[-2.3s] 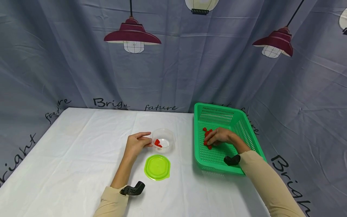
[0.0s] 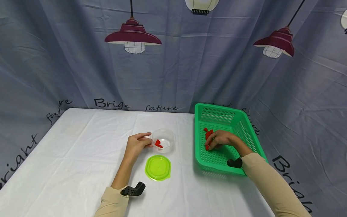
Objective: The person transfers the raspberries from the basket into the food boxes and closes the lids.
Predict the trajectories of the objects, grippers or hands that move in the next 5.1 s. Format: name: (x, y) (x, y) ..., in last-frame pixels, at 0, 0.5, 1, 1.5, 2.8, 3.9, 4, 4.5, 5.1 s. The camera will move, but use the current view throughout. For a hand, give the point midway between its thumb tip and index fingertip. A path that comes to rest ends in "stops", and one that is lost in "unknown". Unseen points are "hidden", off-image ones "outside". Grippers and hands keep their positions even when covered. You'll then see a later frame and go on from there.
red raspberry: (207, 148) (206, 145) (206, 131) (192, 121) (163, 143) (165, 148) stops
right hand: (212, 147) (212, 145) (210, 132) (197, 121) (168, 141) (168, 142) (168, 142) (175, 132) (202, 118)

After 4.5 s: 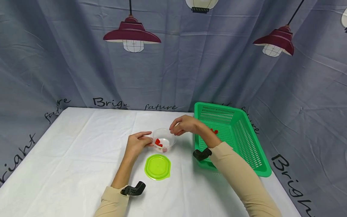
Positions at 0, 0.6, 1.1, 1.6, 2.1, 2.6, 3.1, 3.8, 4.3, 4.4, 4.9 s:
red raspberry: (210, 146) (210, 146) (210, 146) (210, 146) (210, 146) (210, 147) (212, 147) (210, 129) (191, 123) (186, 125) (170, 134)
right hand: (175, 132) (202, 117) (217, 130) (216, 140) (214, 144) (215, 146) (216, 146) (214, 128) (195, 123) (190, 124) (173, 133)

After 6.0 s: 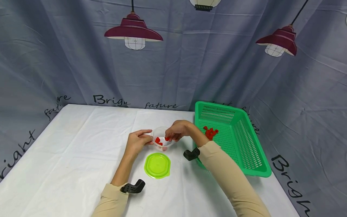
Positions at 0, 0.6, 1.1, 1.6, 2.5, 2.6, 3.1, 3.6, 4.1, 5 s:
right hand: (170, 138) (170, 138) (172, 135) (182, 126) (208, 122) (210, 123) (217, 132) (217, 138) (215, 140) (216, 141)

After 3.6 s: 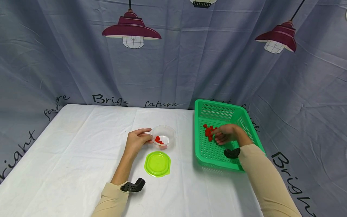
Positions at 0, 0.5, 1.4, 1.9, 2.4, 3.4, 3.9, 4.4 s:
red raspberry: (210, 139) (210, 139) (211, 140) (212, 140) (214, 134) (194, 123) (182, 125) (167, 132)
right hand: (217, 136) (214, 138) (216, 139) (217, 138) (217, 132) (199, 122) (185, 125) (170, 132)

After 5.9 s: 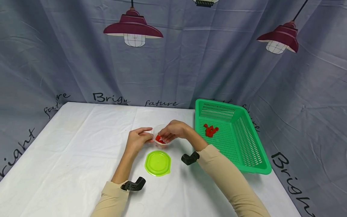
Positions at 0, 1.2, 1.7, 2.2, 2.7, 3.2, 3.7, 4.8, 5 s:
right hand: (164, 136) (190, 120) (207, 122) (215, 128) (217, 133) (217, 134) (215, 135) (217, 134) (218, 131)

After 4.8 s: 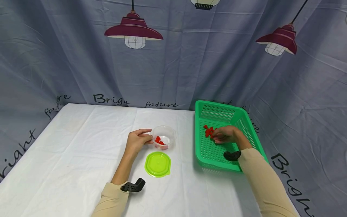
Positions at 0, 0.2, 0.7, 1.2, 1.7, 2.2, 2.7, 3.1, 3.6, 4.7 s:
red raspberry: (212, 138) (213, 136) (206, 125) (189, 122) (172, 131) (169, 136) (169, 136) (168, 136) (169, 137) (168, 142)
right hand: (217, 135) (218, 133) (211, 123) (194, 122) (176, 130) (173, 134) stops

